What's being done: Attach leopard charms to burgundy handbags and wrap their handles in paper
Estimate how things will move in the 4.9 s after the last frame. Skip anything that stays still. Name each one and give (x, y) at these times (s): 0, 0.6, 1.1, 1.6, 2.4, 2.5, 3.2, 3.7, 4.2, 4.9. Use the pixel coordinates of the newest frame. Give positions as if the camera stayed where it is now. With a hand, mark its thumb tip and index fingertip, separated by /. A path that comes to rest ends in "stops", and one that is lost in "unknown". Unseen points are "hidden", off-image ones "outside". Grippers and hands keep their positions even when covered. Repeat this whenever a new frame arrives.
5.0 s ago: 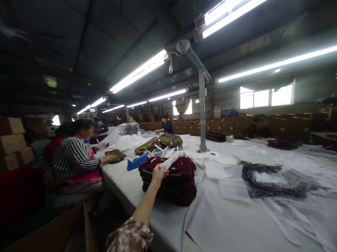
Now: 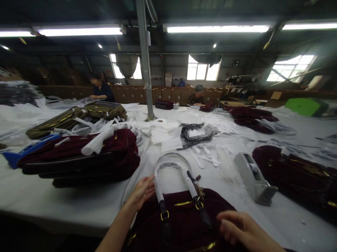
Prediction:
burgundy handbag with leopard charm: (182, 223) (182, 204) (189, 204) (182, 199) (189, 193) (195, 191) (217, 179) (208, 185) (212, 187) (215, 185)
left hand: (154, 177)/(153, 180) (169, 166)/(166, 159) (169, 174)/(168, 178) (166, 152)/(160, 151) (171, 152)/(171, 155) (170, 148)/(170, 146) (191, 143)/(187, 148) (186, 144)/(181, 153) (183, 144)/(177, 151) (182, 144)/(175, 151)
right hand: (219, 214)/(212, 212) (188, 151)/(187, 152) (201, 150)/(201, 147) (195, 151)/(193, 154) (193, 148)/(190, 147) (193, 148)/(190, 145) (198, 140)/(191, 144) (188, 152)/(187, 153) (200, 147)/(194, 144) (211, 159)/(207, 159)

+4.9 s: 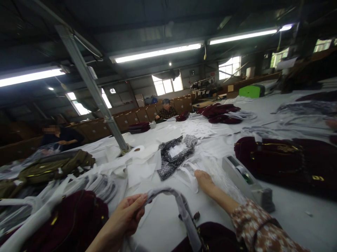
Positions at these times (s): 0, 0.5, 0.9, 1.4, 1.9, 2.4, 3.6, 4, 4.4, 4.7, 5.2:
burgundy handbag with leopard charm: (208, 241) outside outside outside outside outside outside outside outside outside outside
small white paper strip: hidden (206, 180) (207, 184) (166, 198) (159, 203) (154, 199) (143, 183) (145, 187) (145, 188) (143, 175) (144, 175)
left hand: (150, 193)/(145, 206) (150, 191)/(150, 200) unknown
right hand: (200, 177)/(196, 178) (206, 177)/(206, 181) (203, 185)/(204, 192) (171, 202)/(171, 208) (166, 208)/(158, 200) (164, 206)/(160, 204) (140, 181)/(147, 187) (139, 179)/(150, 191) (142, 184)/(146, 188) (143, 180)/(146, 185) (147, 181)/(146, 180)

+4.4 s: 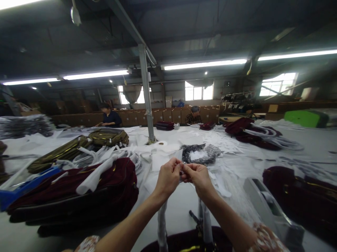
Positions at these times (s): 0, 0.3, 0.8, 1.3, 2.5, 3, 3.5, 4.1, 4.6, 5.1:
burgundy handbag with leopard charm: (190, 244) (190, 242) (190, 240) (192, 236) (188, 239) (190, 235) (183, 234) (186, 226) (188, 225) (193, 224)
small white paper strip: (182, 169) (180, 160) (181, 160) (180, 156) (178, 162) (175, 167) (174, 162) (176, 160) (185, 161) (182, 164)
left hand: (182, 163)/(183, 168) (181, 160)/(180, 161) (185, 161)/(181, 162) (179, 150)/(179, 151) (178, 165)/(176, 172) (179, 176)/(176, 166) (178, 167)/(173, 170) (182, 164)/(181, 167) (188, 169)/(184, 170) (196, 198)/(197, 193)
right hand: (182, 164)/(181, 169) (182, 163)/(180, 168) (183, 164)/(182, 164) (182, 174)/(181, 166) (198, 187)/(196, 185) (199, 191)/(203, 190) (204, 236)/(206, 224) (207, 217)/(204, 208) (217, 215)/(216, 209) (227, 217)/(215, 205)

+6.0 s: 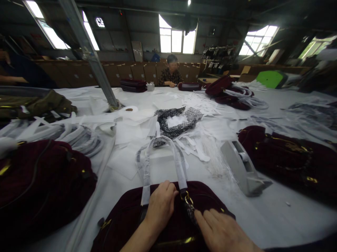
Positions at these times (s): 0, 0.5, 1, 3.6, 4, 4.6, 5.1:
burgundy handbag with leopard charm: (168, 220) (171, 238) (172, 239) (173, 204) stops
small white paper strip: hidden hidden hidden (193, 147) (197, 156) (197, 160) (137, 211)
left hand: (173, 190)/(174, 196) (109, 228)/(110, 215) (94, 241)/(105, 243) unknown

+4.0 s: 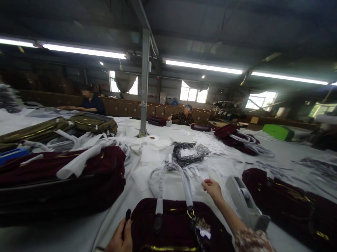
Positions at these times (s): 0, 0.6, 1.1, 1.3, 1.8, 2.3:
small white paper strip: (203, 183) (203, 181) (162, 200) (140, 205) (134, 206) (135, 204)
right hand: (203, 183)/(203, 182) (200, 182)/(201, 181) (160, 195)/(163, 197) (140, 201)/(144, 206) (134, 201)/(139, 207) (137, 198)/(135, 203)

